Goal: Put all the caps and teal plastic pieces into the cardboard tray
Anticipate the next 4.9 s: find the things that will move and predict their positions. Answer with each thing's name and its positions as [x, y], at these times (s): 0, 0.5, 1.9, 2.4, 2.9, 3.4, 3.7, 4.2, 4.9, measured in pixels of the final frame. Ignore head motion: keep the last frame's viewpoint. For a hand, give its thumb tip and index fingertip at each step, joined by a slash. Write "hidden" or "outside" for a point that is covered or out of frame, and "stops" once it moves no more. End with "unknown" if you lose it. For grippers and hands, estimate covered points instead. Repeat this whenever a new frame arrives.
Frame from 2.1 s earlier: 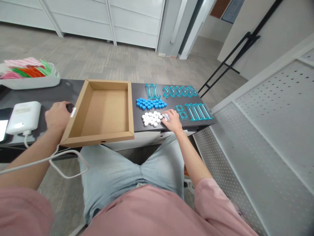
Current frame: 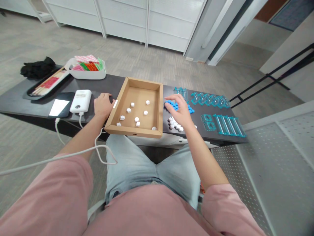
handful of white caps: [179, 127] [179, 127] [179, 124] [180, 124] [182, 123] [185, 121] [182, 117] [139, 119] hidden
right hand: [165, 103]/[164, 100] [177, 132]/[185, 117] [173, 126]/[175, 118] [176, 124]/[176, 119] [177, 123]/[178, 120] [180, 121]/[180, 118] [177, 115]/[176, 113] [134, 110]/[134, 106] [165, 127]/[168, 116]

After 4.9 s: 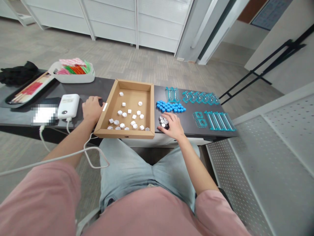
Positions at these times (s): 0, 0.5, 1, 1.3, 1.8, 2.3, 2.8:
handful of white caps: [163, 121] [162, 122] [164, 119] [167, 113] [160, 114] [159, 121] [157, 121]
right hand: [159, 127]/[160, 115] [157, 124]/[156, 118] [161, 120]/[159, 116] [164, 113]/[161, 110] [159, 109]/[157, 110] [161, 117]/[161, 112] [155, 121]/[154, 120]

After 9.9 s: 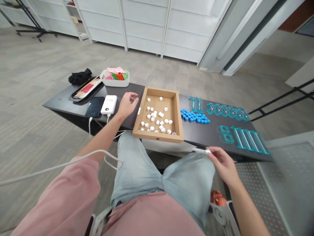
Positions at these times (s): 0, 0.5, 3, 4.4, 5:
white cap: [208, 151] [189, 122] hidden hidden hidden
handful of blue caps: [204, 119] [204, 119] [197, 121] [155, 120] [155, 120]
left hand: [137, 100]/[137, 97] [136, 106]/[133, 101] stops
right hand: [205, 152]/[206, 151] [189, 122]/[187, 119] [194, 121]/[196, 118] [159, 108]/[160, 105] [193, 124]/[202, 118]

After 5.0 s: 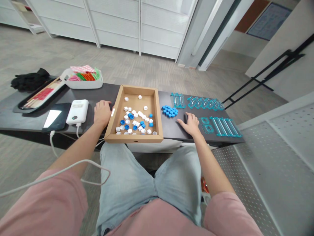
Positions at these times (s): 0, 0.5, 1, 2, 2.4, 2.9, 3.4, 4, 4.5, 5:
handful of blue caps: [173, 113] [172, 114] [172, 116] [177, 114] [140, 119] hidden hidden hidden hidden hidden
right hand: [177, 120]/[185, 113] [165, 119]/[171, 109] [167, 119]/[170, 113] [171, 111]/[172, 113] [137, 111]/[136, 107] [141, 119]/[139, 116] [135, 121]/[132, 116] [165, 110]/[162, 102] [160, 116]/[161, 107] [160, 115]/[160, 114]

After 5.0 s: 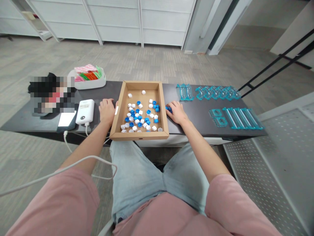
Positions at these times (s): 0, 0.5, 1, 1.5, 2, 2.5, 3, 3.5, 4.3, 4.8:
handful of blue caps: [169, 109] [172, 105] [140, 114] [140, 114] hidden hidden hidden hidden hidden hidden
bunch of short teal plastic tubes: [185, 92] [185, 92] [185, 92] [185, 92] [185, 92] [181, 94] [180, 95] [178, 94] stops
right hand: [165, 110]/[165, 108] [169, 105]/[168, 104] [142, 106]/[138, 101] [144, 109]/[146, 112] [174, 102]/[173, 97] [179, 105]/[178, 101] [178, 105]/[177, 101] [177, 104]/[178, 100] [176, 104]/[177, 98] [175, 104]/[175, 98]

